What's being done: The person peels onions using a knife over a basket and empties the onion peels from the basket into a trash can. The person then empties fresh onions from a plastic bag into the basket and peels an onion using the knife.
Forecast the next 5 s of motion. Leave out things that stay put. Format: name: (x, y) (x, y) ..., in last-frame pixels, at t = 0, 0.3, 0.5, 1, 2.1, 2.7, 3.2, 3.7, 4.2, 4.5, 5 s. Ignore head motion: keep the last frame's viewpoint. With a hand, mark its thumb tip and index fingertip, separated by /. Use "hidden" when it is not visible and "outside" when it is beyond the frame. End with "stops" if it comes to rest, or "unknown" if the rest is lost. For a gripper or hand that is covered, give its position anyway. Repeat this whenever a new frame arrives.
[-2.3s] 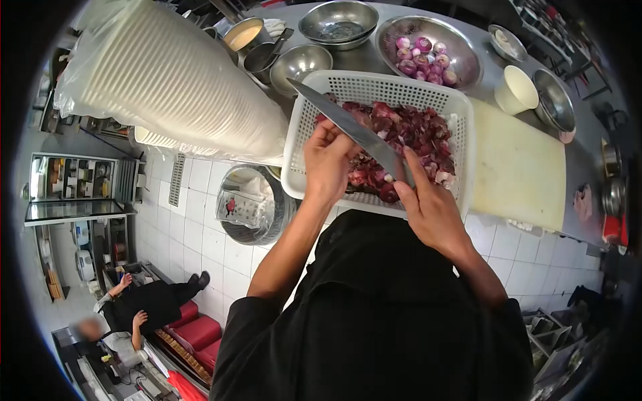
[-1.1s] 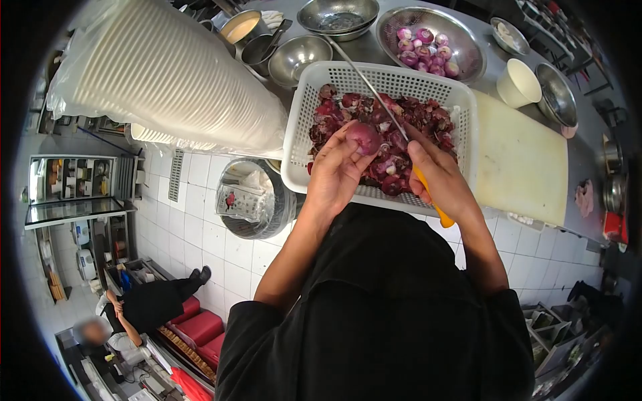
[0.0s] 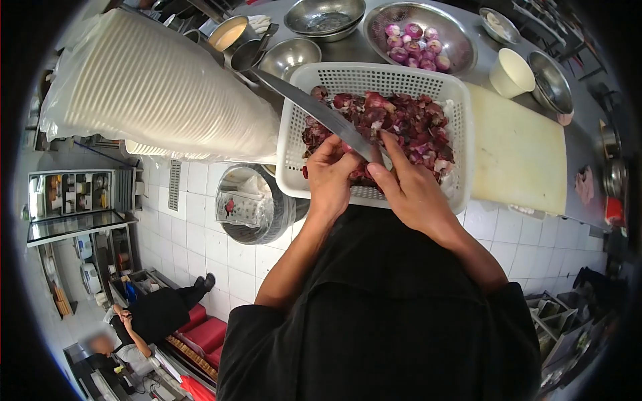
long knife with orange handle: (341, 128) (362, 119) (384, 118) (398, 128) (380, 122) (386, 123) (331, 146) (330, 142) (333, 136) (381, 119) (384, 114)
small red onion: (347, 150) (368, 152) (369, 154) (364, 149) (373, 151) (366, 149) (358, 152) (351, 156) (344, 159) (362, 159) (361, 148)
left hand: (358, 154)/(354, 132) (370, 164)/(365, 134) (364, 161)/(364, 134) (369, 159)/(362, 132) (380, 161)/(371, 133) (370, 162)/(365, 133) (373, 166)/(366, 132) (369, 159)/(363, 141) (366, 161)/(365, 147) (362, 170)/(360, 145) (359, 159)/(358, 132)
right hand: (375, 170)/(391, 136) (386, 145)/(385, 130) (398, 137)/(391, 131) (407, 139)/(411, 127) (405, 148)/(392, 161) (404, 149)/(399, 133) (381, 187)/(388, 141) (380, 184)/(387, 139) (375, 173)/(379, 142) (403, 140)/(404, 170) (404, 145)/(396, 130)

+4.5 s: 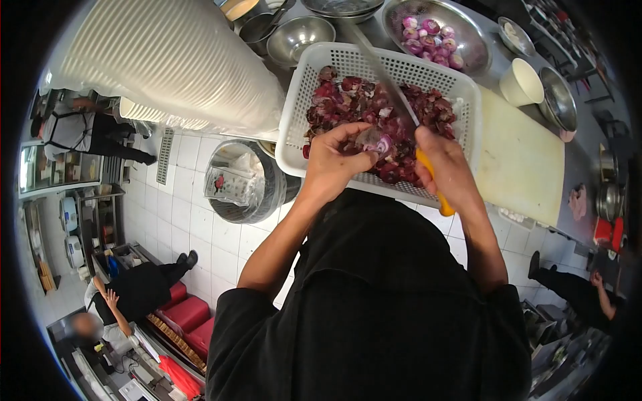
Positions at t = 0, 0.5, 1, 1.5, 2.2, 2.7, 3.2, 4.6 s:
long knife with orange handle: (399, 105) (404, 101) (365, 111) (369, 108) (373, 94) (407, 105) (413, 103) (350, 106)
small red onion: (373, 143) (374, 132) (372, 138) (371, 141) (366, 135) (385, 142) (381, 131) (374, 149)
left hand: (372, 155)/(372, 129) (372, 142)/(372, 116) (379, 146)/(381, 118) (379, 148)/(381, 119) (376, 142)/(380, 118) (377, 157)/(385, 120) (365, 125)/(382, 116) (370, 132)/(373, 118)
right hand: (420, 129)/(415, 160) (422, 134)/(412, 119) (407, 158)/(405, 130) (407, 157)/(404, 132) (415, 147)/(407, 126) (425, 131)/(409, 134) (433, 137)/(427, 119) (397, 162)/(399, 129)

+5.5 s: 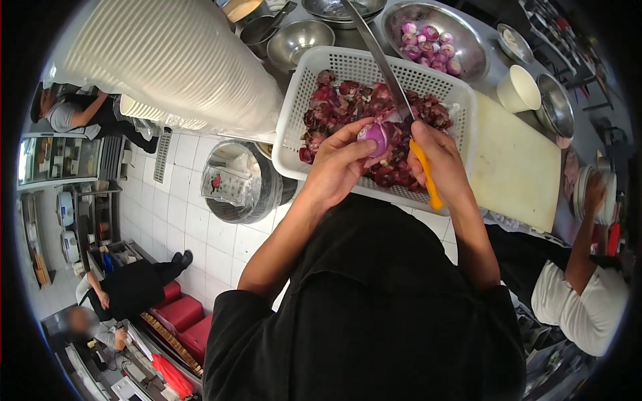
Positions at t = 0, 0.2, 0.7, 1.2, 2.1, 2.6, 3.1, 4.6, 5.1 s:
long knife with orange handle: (398, 100) (392, 102) (384, 109) (377, 101) (380, 91) (394, 96) (368, 116) (359, 98) (356, 105)
small red onion: (373, 139) (376, 137) (375, 135) (373, 134) (361, 140) (357, 141) (363, 134) (333, 135) (350, 136)
left hand: (370, 141)/(374, 119) (374, 141)/(371, 121) (385, 144)/(373, 122) (383, 143)/(370, 121) (359, 149)/(359, 118) (345, 143)/(362, 126) (356, 135)/(359, 123) (323, 137)/(336, 123) (357, 140)/(356, 126)
right hand: (415, 124)/(400, 121) (412, 129)/(398, 130) (407, 140)/(390, 132) (404, 141)/(389, 132) (406, 132)/(393, 126) (413, 129)/(398, 140) (387, 150)/(386, 129) (382, 134)/(381, 163) (376, 139)/(373, 130)

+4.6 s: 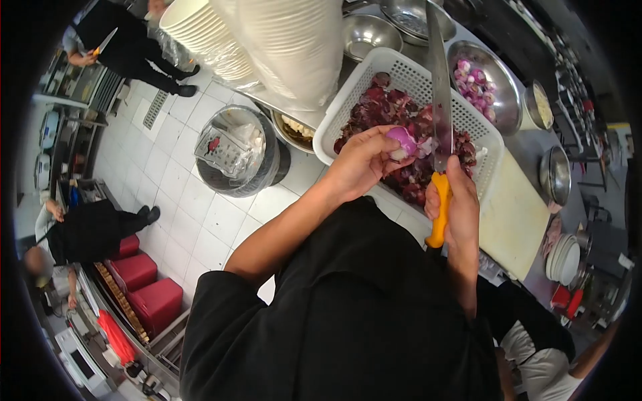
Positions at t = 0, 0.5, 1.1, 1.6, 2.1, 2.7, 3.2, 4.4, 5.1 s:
long knife with orange handle: (442, 120) (429, 123) (456, 130) (463, 130) (449, 134) (469, 136) (474, 142) (519, 173) (506, 167)
small red onion: (400, 142) (413, 149) (419, 150) (420, 136) (434, 142) (431, 145) (423, 139) hidden hidden
left hand: (392, 141)/(405, 132) (422, 155)/(419, 141) (419, 165)/(424, 135) (425, 151)/(418, 121) (438, 157)/(434, 131) (431, 156)/(429, 132) (420, 141)/(424, 132) (503, 75)/(501, 79) (397, 114)/(412, 102)
right hand: (453, 161)/(440, 185) (442, 162)/(431, 150) (467, 159)/(451, 181) (471, 156)/(452, 159) (457, 166)/(449, 147) (475, 162)/(458, 187) (480, 163)/(465, 186) (521, 199)/(509, 188) (511, 195)/(506, 179)

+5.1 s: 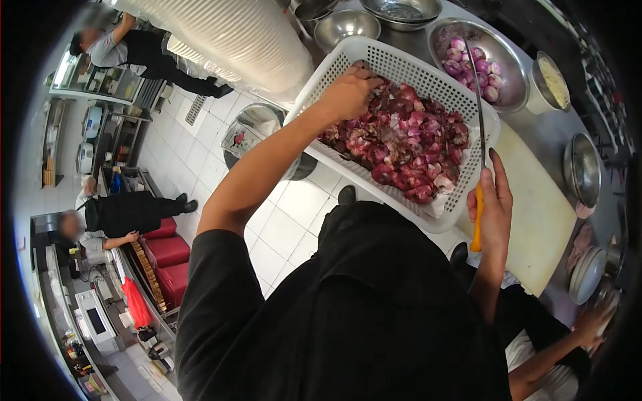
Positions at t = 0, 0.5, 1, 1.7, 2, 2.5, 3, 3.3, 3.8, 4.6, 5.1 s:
long knife with orange handle: (481, 135) (487, 147) (483, 145) (477, 149) (446, 157) (421, 155) (415, 156) (407, 147) (426, 131) (404, 126) (397, 122)
small red onion: hidden hidden hidden (370, 97) (374, 91) (360, 85) (356, 92) (363, 110) (394, 131) (388, 141) (382, 144)
left hand: (364, 95)/(380, 82) (362, 105)/(373, 98) (358, 104)/(370, 94) (366, 104)/(372, 79) (386, 102)/(373, 78) (363, 87)/(367, 73) (370, 97)/(369, 86) (379, 117)/(378, 102) (385, 142)/(389, 116) (374, 139)/(386, 127) (375, 144)/(377, 129)
right hand: (486, 168)/(489, 153) (489, 184)/(494, 166) (486, 183)/(492, 165) (482, 184)/(488, 165) (459, 193)/(465, 173) (444, 202)/(453, 177) (441, 208)/(451, 178) (430, 200)/(441, 169) (444, 157)/(431, 154) (426, 158)/(406, 171) (418, 151)/(403, 169)

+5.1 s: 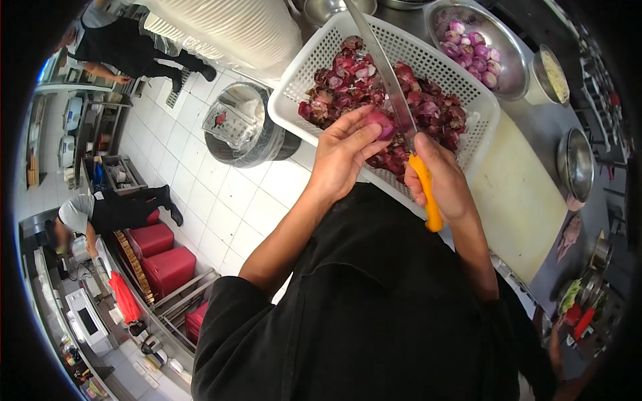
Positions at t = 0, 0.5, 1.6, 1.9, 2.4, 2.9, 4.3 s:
long knife with orange handle: (398, 102) (410, 96) (376, 101) (374, 94) (392, 97) (407, 89) (359, 66)
small red onion: (378, 125) (375, 119) (380, 125) (383, 124) (381, 136) (354, 123) (372, 99)
left hand: (371, 126)/(373, 108) (366, 121)/(371, 108) (390, 137)/(388, 114) (392, 141)/(387, 110) (373, 149)/(382, 116) (345, 132)/(351, 100) (370, 96)/(375, 88)
right hand: (421, 135)/(402, 153) (427, 122)/(420, 152) (399, 148)/(414, 122) (400, 145)/(413, 118) (423, 128)/(408, 147) (429, 111)/(423, 142) (376, 128)/(403, 98)

